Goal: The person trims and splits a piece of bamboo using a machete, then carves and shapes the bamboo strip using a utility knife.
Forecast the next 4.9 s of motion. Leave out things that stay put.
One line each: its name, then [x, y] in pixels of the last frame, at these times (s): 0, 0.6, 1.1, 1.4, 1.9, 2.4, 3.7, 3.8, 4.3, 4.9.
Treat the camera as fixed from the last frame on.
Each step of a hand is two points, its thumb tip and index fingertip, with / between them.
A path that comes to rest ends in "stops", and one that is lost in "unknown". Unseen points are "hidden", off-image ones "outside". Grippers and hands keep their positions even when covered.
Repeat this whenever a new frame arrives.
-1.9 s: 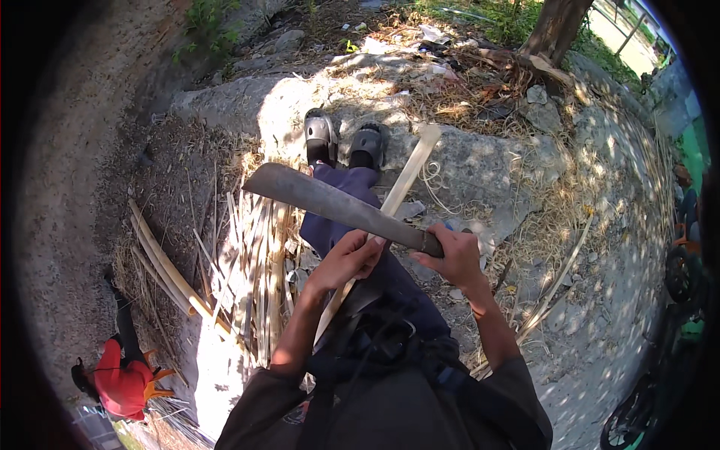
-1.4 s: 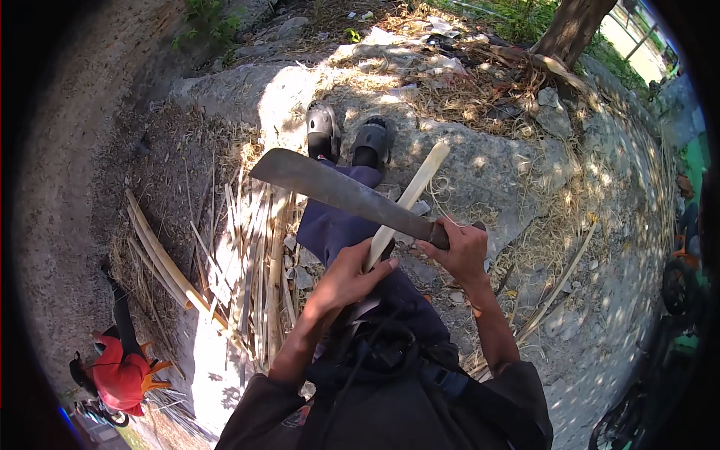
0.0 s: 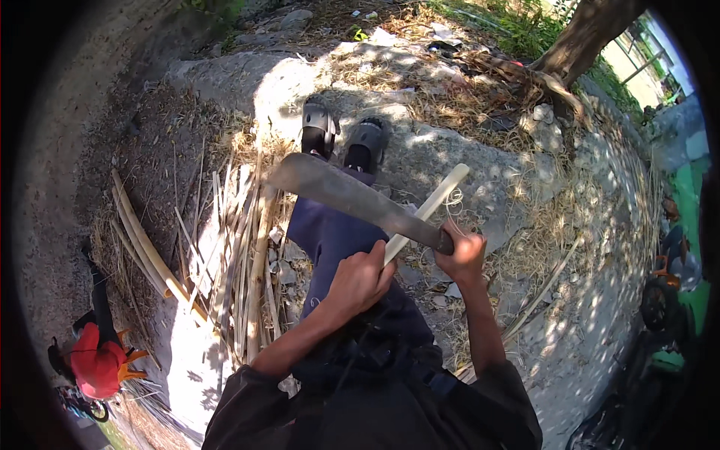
machete with wooden handle: [362, 202] [385, 175] [402, 154] [389, 176] [411, 144] [399, 156] [507, 139] [521, 143] [537, 155] [551, 150]
right hand: [440, 238]/[445, 232] [455, 229]/[459, 219] [459, 224]/[467, 215] [458, 224]/[463, 216] [462, 218]/[467, 206] [460, 218]/[467, 211] [474, 231]/[474, 224] [478, 221]/[477, 210] [484, 213]/[486, 213] [499, 215]/[494, 218]

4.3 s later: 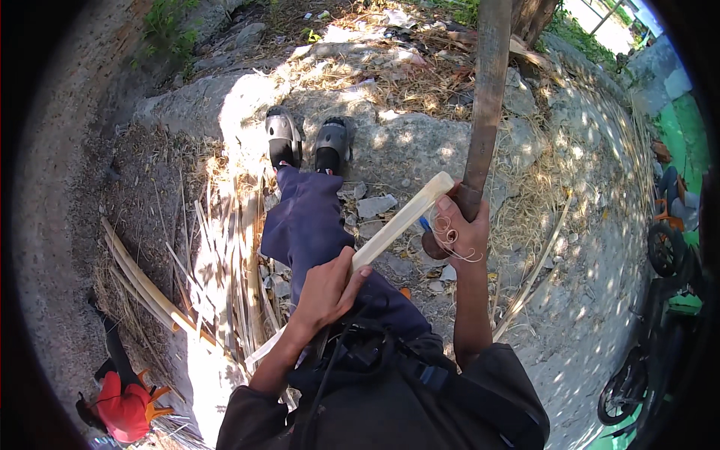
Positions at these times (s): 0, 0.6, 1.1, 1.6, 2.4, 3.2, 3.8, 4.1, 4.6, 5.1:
flat pale bamboo strip: [366, 254] [364, 247] [370, 240] [364, 227] [365, 239] [369, 234] [371, 233] [370, 230] [285, 221] [290, 114]
machete with wooden handle: [486, 118] [500, 108] [372, 148] [489, 135] [395, 152] [404, 150] [400, 151] [396, 158] [443, 124] [434, 122]
left hand: [367, 269]/[351, 267] [364, 262]/[348, 264] [366, 258]/[362, 246] [370, 236]/[371, 239] [383, 244]/[368, 243] [368, 240]/[361, 236] [374, 239]/[363, 238] [373, 239]/[361, 238] [378, 182]/[369, 169] [387, 118]/[393, 114]
right hand: [439, 193]/[444, 192] [454, 191]/[451, 196] [404, 244]/[414, 244] [434, 261]/[436, 238] [419, 250]/[427, 245] [424, 243]/[429, 247] [427, 242]/[427, 245] [422, 237]/[424, 240] [446, 201]/[442, 206] [438, 142]/[430, 156]

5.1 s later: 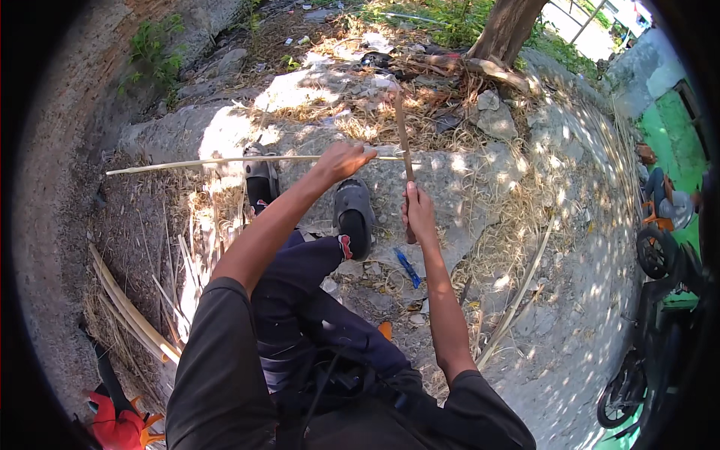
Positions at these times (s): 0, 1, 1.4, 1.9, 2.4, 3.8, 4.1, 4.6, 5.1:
flat pale bamboo strip: [264, 159] [310, 180] [315, 175] [311, 172] [312, 160] [313, 233] [277, 234] [306, 281] [313, 303]
machete with wooden handle: [407, 163] [413, 165] [416, 159] [415, 161] [430, 166] hidden [408, 247] stops
blue utility knife: [407, 268] [407, 268] [407, 268] [407, 268] [407, 268] [407, 268] [407, 268] [405, 264] [426, 252]
left hand: [361, 160]/[367, 155] [383, 173]/[385, 166] [383, 167]/[389, 162] [382, 168]/[391, 160] [388, 165]/[395, 160] [297, 262]/[304, 215] [283, 250]/[273, 206] [321, 286]/[313, 239] [331, 313]/[318, 265]
right hand: [412, 184]/[404, 198] [416, 183]/[415, 196] [419, 178]/[419, 190] [418, 179]/[418, 192] [429, 190]/[420, 201] [370, 207]/[362, 216] [436, 210]/[434, 210] [406, 270]/[413, 261] [419, 260]/[419, 254]

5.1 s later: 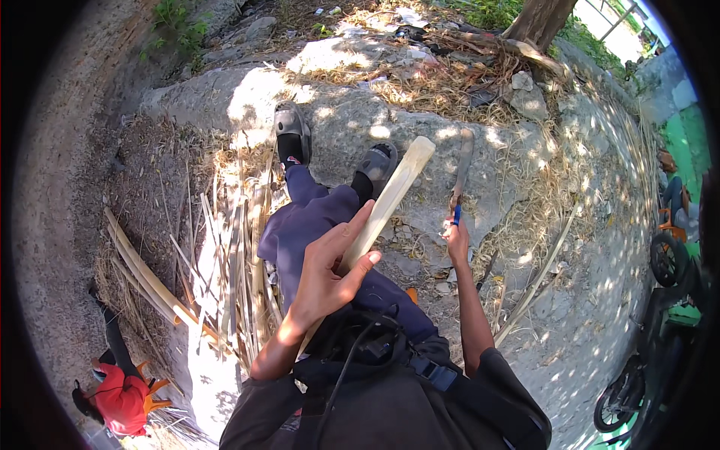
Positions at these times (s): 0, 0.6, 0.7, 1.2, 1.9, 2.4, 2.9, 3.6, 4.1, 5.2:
flat pale bamboo strip: [360, 245] [362, 250] [361, 250] [358, 251] [376, 272] [323, 273] [313, 263] [330, 210] [335, 233] [346, 219]
blue utility knife: [457, 215] [449, 194] [440, 195] [440, 192] [489, 203] [503, 243] [451, 301] [432, 286] [397, 298] [382, 268]
left hand: [378, 257]/[369, 204] [369, 265]/[370, 214] [371, 267]/[370, 214] [371, 267]/[367, 218] [378, 284]/[386, 238] [314, 280]/[312, 261] [288, 241]/[336, 228] [324, 189]/[360, 179] [314, 168]/[332, 187] [327, 137]/[344, 165]
right hand: [449, 223]/[449, 218] [448, 201]/[447, 189] [445, 201]/[445, 187] [445, 198]/[444, 183] [460, 209]/[451, 185] [478, 236]/[465, 221] [410, 297]/[410, 298] [388, 300]/[386, 278] [392, 307]/[390, 290] [369, 282]/[380, 263]

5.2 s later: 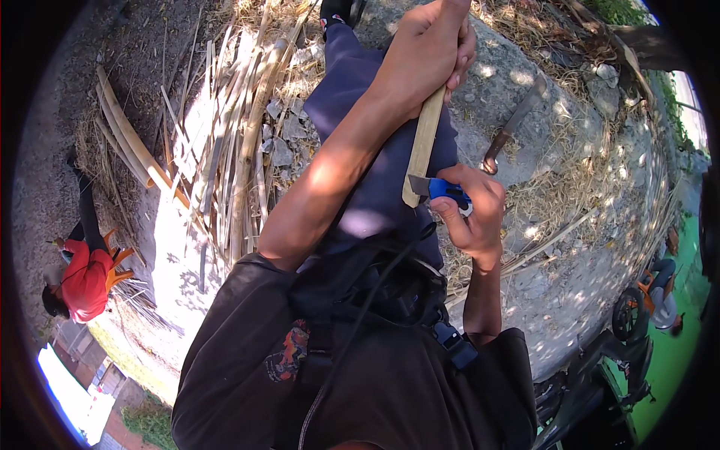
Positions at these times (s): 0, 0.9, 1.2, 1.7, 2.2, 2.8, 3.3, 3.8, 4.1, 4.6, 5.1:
flat pale bamboo strip: [432, 107] [426, 112] [425, 112] [423, 110] [425, 115] [425, 119] [423, 115] [423, 106] [428, 98] [441, 66] [470, 36]
blue utility knife: [446, 190] [438, 190] [436, 190] [439, 192] [441, 185] [445, 178] [438, 185] [432, 191] [436, 189] [470, 196] [496, 207]
left hand: outside/[464, 38] outside/[463, 36] outside/[459, 34] outside/[455, 39] outside/[458, 44] [467, 3]/[458, 49] outside/[454, 45] [465, 7]/[466, 40] outside/[456, 32] outside/[461, 21] outside
right hand: [422, 202]/[442, 180] [419, 202]/[436, 182] [411, 198]/[431, 184] [421, 206]/[436, 186] [420, 196]/[437, 178] [422, 187]/[441, 173] [415, 192]/[435, 176] [414, 203]/[433, 183] [415, 201]/[434, 181] [435, 200]/[447, 190] [443, 195]/[449, 181]

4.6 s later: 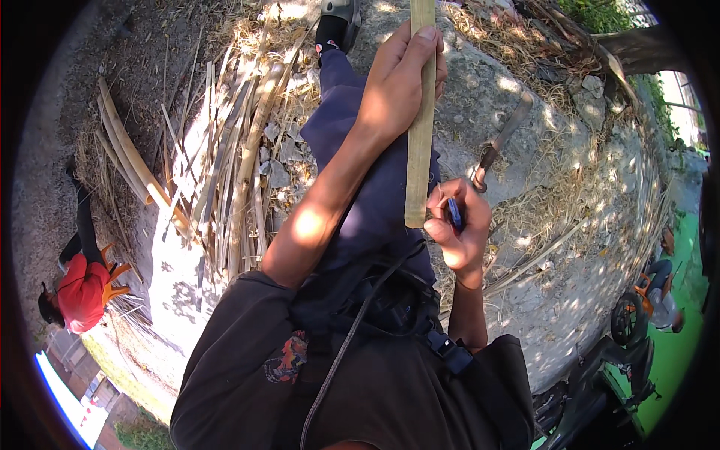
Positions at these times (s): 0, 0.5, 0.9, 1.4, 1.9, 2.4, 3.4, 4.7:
flat pale bamboo strip: [424, 96] [448, 67] [419, 88] [422, 106] [422, 104] [426, 105] hidden [429, 105]
blue utility knife: [453, 213] [479, 221] [462, 212] [434, 234] [425, 228] [435, 192] [440, 163] [525, 192]
left hand: [428, 30]/[441, 52] outside/[481, 20] outside/[428, 0] outside/[432, 8] outside/[440, 8] outside/[445, 16] unknown
right hand: [422, 217]/[433, 207] [429, 213]/[434, 199] [432, 222]/[439, 196] [423, 243]/[431, 227] [409, 238]/[428, 219] [418, 201]/[436, 186] [426, 159]/[439, 155] [544, 190]/[512, 184]

